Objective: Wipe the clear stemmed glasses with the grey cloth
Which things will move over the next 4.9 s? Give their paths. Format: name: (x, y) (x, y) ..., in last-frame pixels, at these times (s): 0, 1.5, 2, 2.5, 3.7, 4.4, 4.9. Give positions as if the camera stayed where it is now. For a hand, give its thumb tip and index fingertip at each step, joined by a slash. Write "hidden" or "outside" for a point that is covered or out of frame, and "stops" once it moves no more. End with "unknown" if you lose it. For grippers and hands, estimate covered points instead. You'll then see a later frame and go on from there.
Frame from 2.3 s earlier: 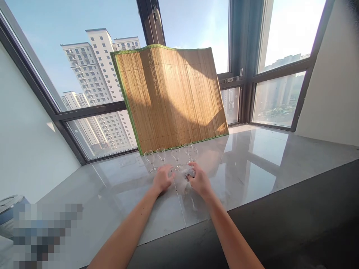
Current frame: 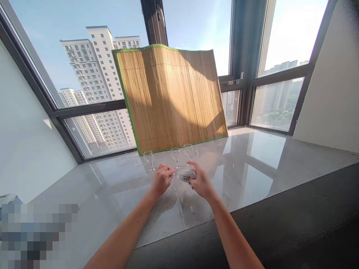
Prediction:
grey cloth: (187, 175) (201, 170) (204, 169) (203, 170) (189, 171) (188, 178) (206, 162)
clear stemmed glass: (149, 160) (149, 160) (149, 160) (149, 160) (183, 172) (183, 177) (184, 186)
clear stemmed glass: (181, 173) (186, 168) (179, 164) stops
left hand: (172, 173)/(178, 171) (179, 177)/(179, 173) (183, 183)/(184, 176) (158, 165)/(160, 165) (175, 176)/(179, 175) (178, 179)/(184, 180) (190, 186)/(189, 184)
right hand: (189, 178)/(186, 164) (197, 166)/(203, 160) (201, 165)/(207, 160) (199, 166)/(205, 160) (194, 173)/(188, 159) (195, 181)/(186, 162) (202, 160)/(207, 151)

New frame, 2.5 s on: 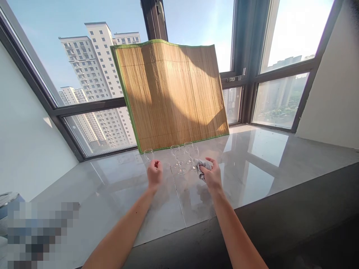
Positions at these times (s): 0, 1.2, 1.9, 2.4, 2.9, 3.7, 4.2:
grey cloth: (204, 168) (190, 170) (188, 177) (207, 161) (209, 162) (212, 171) (212, 171)
clear stemmed glass: (149, 158) (184, 170) (183, 175) (184, 184) (180, 176) (154, 161) (151, 160)
left hand: (159, 163)/(161, 164) (176, 174)/(179, 173) (178, 177)/(184, 178) (190, 184)/(190, 183) (184, 182)/(182, 172) (159, 169)/(159, 172) (153, 167)/(150, 166)
right hand: (200, 164)/(205, 158) (194, 171)/(189, 158) (196, 180)/(186, 160) (202, 158)/(208, 149) (209, 162)/(212, 153) (214, 174)/(214, 165) (214, 173)/(214, 165)

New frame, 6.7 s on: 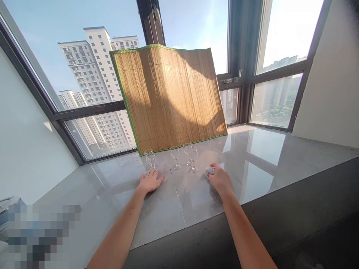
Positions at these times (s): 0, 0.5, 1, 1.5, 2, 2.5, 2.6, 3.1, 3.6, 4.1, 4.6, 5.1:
clear stemmed glass: (174, 156) (174, 156) (174, 156) (174, 156) (175, 157) (177, 161) (176, 161) (159, 167) (151, 169) stops
clear stemmed glass: (192, 158) (192, 158) (192, 158) (192, 158) (192, 158) (192, 158) (192, 158) (192, 158) (192, 158) (192, 158) (186, 161) (162, 156)
left hand: (164, 176)/(158, 170) (163, 177)/(154, 171) (184, 181)/(182, 171) (185, 181)/(184, 171) (183, 178)/(183, 170) (186, 179)/(185, 172) (187, 180)/(185, 172) (175, 186)/(167, 178) (169, 194)/(160, 184) (198, 183)/(195, 170) (193, 175)/(190, 169) (173, 165)/(169, 163)

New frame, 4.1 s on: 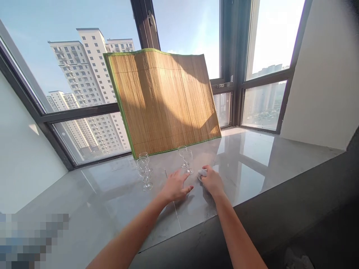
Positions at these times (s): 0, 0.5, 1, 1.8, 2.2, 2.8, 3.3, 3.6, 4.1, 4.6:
grey cloth: (202, 175) (202, 174) (202, 175) (202, 175) (201, 175) (201, 177) (200, 177) (203, 181) (198, 177) (188, 186)
clear stemmed glass: (183, 155) (183, 155) (183, 155) (182, 155) (161, 162) (156, 164) stops
clear stemmed glass: (187, 161) (181, 164) (157, 159) stops
left hand: (193, 187)/(189, 173) (188, 178)/(185, 172) (168, 169)/(164, 167) (190, 169)/(186, 162) (173, 174)/(167, 170) (169, 180)/(161, 171) (147, 182)/(149, 184) (133, 181)/(134, 181) (135, 181)/(135, 180) (135, 184)/(136, 183)
right hand: (204, 176)/(203, 170) (204, 177)/(203, 170) (204, 176)/(203, 170) (204, 177)/(203, 169) (204, 177)/(203, 169) (201, 168)/(208, 163) (202, 175)/(213, 163) (210, 165)/(212, 161) (198, 179)/(203, 169) (186, 186)/(186, 170)

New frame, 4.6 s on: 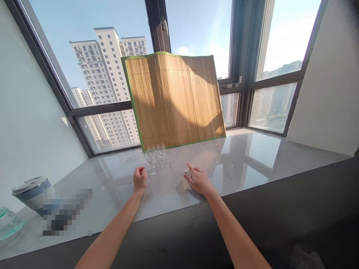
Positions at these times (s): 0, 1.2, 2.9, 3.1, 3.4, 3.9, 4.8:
grey cloth: (188, 174) (180, 182) (154, 164) (161, 159) (180, 161) (175, 158) (183, 149)
clear stemmed glass: (151, 165) (151, 165) hidden hidden (168, 154) (173, 161) (176, 157)
right hand: (187, 174)/(188, 162) (182, 183)/(180, 169) (165, 170)/(162, 144) (169, 166)/(167, 142) (185, 164)/(186, 147) (182, 160)/(176, 146) (188, 153)/(185, 142)

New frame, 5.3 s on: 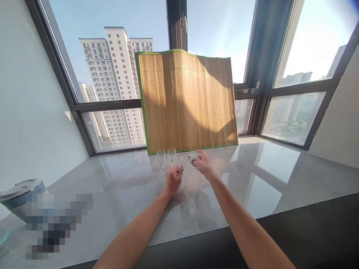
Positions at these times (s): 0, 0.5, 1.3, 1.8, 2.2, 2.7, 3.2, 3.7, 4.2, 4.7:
grey cloth: (193, 159) (193, 169) (196, 173) (200, 166) (192, 174) (197, 172) (206, 167) (210, 166) (207, 166) (203, 169)
clear stemmed glass: (185, 162) (186, 167) (188, 168) (188, 169) (187, 173) (188, 168) (184, 166) (191, 158) (199, 154) (199, 156)
left hand: (183, 168)/(183, 171) (181, 171)/(181, 164) (181, 173)/(184, 171) (178, 171)/(182, 171) (178, 172)/(183, 172) (185, 170)/(185, 174) (184, 173)/(184, 178) (193, 166)/(193, 169) (199, 166)/(197, 166) (161, 169)/(163, 170)
right hand: (194, 163)/(196, 153) (197, 173)/(195, 160) (197, 174)/(197, 163) (203, 170)/(202, 160) (194, 175)/(194, 160) (197, 173)/(200, 164) (204, 167)/(209, 162) (210, 168)/(214, 160) (209, 169)/(210, 161) (206, 172)/(204, 164)

